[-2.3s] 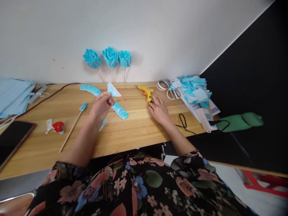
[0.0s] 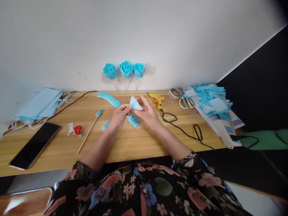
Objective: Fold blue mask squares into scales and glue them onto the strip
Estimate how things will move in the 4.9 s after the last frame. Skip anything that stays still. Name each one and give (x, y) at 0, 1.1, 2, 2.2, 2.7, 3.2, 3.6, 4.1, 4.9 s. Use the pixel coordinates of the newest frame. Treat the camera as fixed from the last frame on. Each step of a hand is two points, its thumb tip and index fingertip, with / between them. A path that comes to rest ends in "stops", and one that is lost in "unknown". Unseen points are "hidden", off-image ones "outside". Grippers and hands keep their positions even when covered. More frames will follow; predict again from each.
folded blue mask triangle: (135, 104) (136, 105) (134, 104) (134, 104) (138, 108) (139, 110) (140, 114) (138, 109) (138, 110)
left hand: (134, 106)/(131, 111) (136, 108)/(133, 113) (134, 105)/(131, 111) (134, 106)/(131, 111) (136, 109)/(132, 114) (139, 112)/(135, 115) (140, 113)/(137, 116) (137, 110)/(134, 114) (139, 111)/(135, 114)
right hand: (134, 111)/(138, 95) (137, 107)/(139, 96) (137, 108)/(139, 96) (136, 108)/(138, 97) (144, 102)/(142, 95) (137, 109)/(137, 99) (140, 107)/(139, 97) (143, 102)/(140, 96) (137, 111)/(135, 100)

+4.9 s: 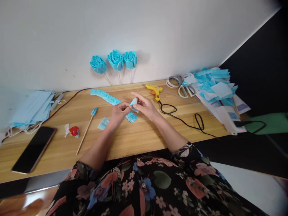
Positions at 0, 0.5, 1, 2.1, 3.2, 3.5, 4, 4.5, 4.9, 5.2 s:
left hand: (134, 106)/(131, 110) (135, 107)/(132, 110) (135, 107)/(132, 110) (133, 106)/(130, 110) (129, 104)/(125, 109) (128, 104)/(125, 108) (130, 103)/(127, 109) (132, 104)/(129, 110) (133, 105)/(132, 108) (132, 105)/(132, 105)
right hand: (133, 105)/(129, 94) (134, 107)/(129, 95) (138, 98)/(134, 90) (134, 103)/(132, 95) (144, 97)/(138, 90) (144, 96)/(138, 90) (135, 101)/(133, 88) (133, 104)/(131, 92) (134, 103)/(133, 90) (137, 100)/(137, 87)

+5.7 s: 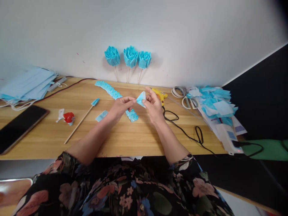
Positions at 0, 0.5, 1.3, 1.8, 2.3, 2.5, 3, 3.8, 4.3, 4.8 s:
folded blue mask triangle: (141, 100) (140, 99) (133, 100) (135, 102) (135, 101) (137, 104) (141, 106) stops
left hand: (138, 101)/(136, 103) (131, 95)/(133, 97) (130, 97)/(129, 99) (134, 98)/(131, 100) (136, 103)/(135, 95) (138, 106)/(137, 93) (140, 104)/(141, 97) (139, 106)/(136, 111) (139, 104)/(136, 112) (139, 102)/(135, 110)
right hand: (142, 100)/(144, 86) (140, 100)/(141, 87) (145, 98)/(144, 89) (141, 106)/(137, 105) (141, 106)/(137, 102) (147, 98)/(141, 93) (144, 98)/(144, 101) (143, 100)/(142, 96) (143, 102)/(144, 89) (144, 102)/(142, 90)

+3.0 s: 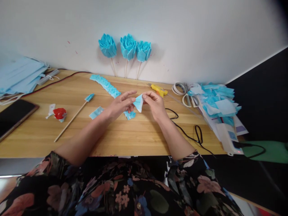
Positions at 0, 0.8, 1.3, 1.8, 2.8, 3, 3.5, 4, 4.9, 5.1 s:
left hand: (138, 100)/(138, 93) (137, 102)/(134, 108) (137, 101)/(133, 109) (136, 99)/(132, 107) (133, 96)/(133, 100) (135, 97)/(134, 101) (134, 100)/(134, 98) (134, 100)/(134, 99) (135, 96)/(135, 100) (136, 100)/(134, 102)
right hand: (142, 95)/(142, 97) (140, 96)/(140, 92) (141, 98)/(143, 84) (142, 99)/(140, 86) (140, 96)/(139, 91) (137, 98)/(138, 97) (137, 99)/(138, 98) (140, 96)/(138, 96) (138, 100)/(138, 94) (138, 100)/(137, 94)

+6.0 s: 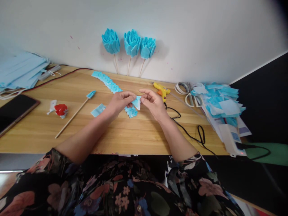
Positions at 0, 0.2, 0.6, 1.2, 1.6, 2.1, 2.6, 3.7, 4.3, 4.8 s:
folded blue mask triangle: (137, 102) (135, 101) (135, 98) (135, 94) (132, 91) stops
yellow hot glue gun: (162, 90) (162, 90) (162, 90) (162, 90) (166, 82) (165, 88) (156, 94) (155, 94) (157, 94) (158, 93)
left hand: (137, 96)/(135, 100) (135, 95)/(134, 99) (134, 93)/(133, 97) (132, 89)/(132, 93) (130, 87)/(128, 92) (129, 86)/(127, 91) (128, 88)/(129, 92) (130, 89)/(131, 94) (129, 89)/(130, 93) (129, 88)/(129, 93)
right hand: (140, 98)/(138, 91) (143, 95)/(141, 90) (168, 85)/(163, 89) (159, 93)/(163, 98) (167, 92)/(168, 88) (162, 94)/(159, 93) (157, 98)/(152, 98) (155, 98)/(153, 103) (156, 99)/(154, 103) (157, 100)/(155, 104)

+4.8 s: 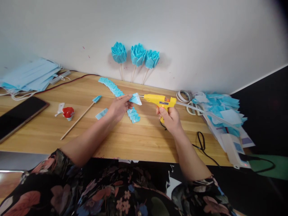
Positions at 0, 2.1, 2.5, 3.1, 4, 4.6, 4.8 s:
folded blue mask triangle: (135, 99) (223, 134) (204, 132) (132, 94) stops
yellow hot glue gun: (162, 101) (154, 98) (164, 93) (162, 94) (157, 98) stops
left hand: (133, 95)/(133, 99) (220, 124)/(215, 131) (202, 121)/(202, 128) (129, 89)/(130, 94) (130, 91)/(130, 98) stops
right hand: (160, 107)/(157, 110) (146, 116)/(153, 97) (156, 102)/(152, 97) (168, 99)/(155, 101) (160, 101)/(152, 105) (159, 101)/(152, 107) (158, 102)/(151, 107)

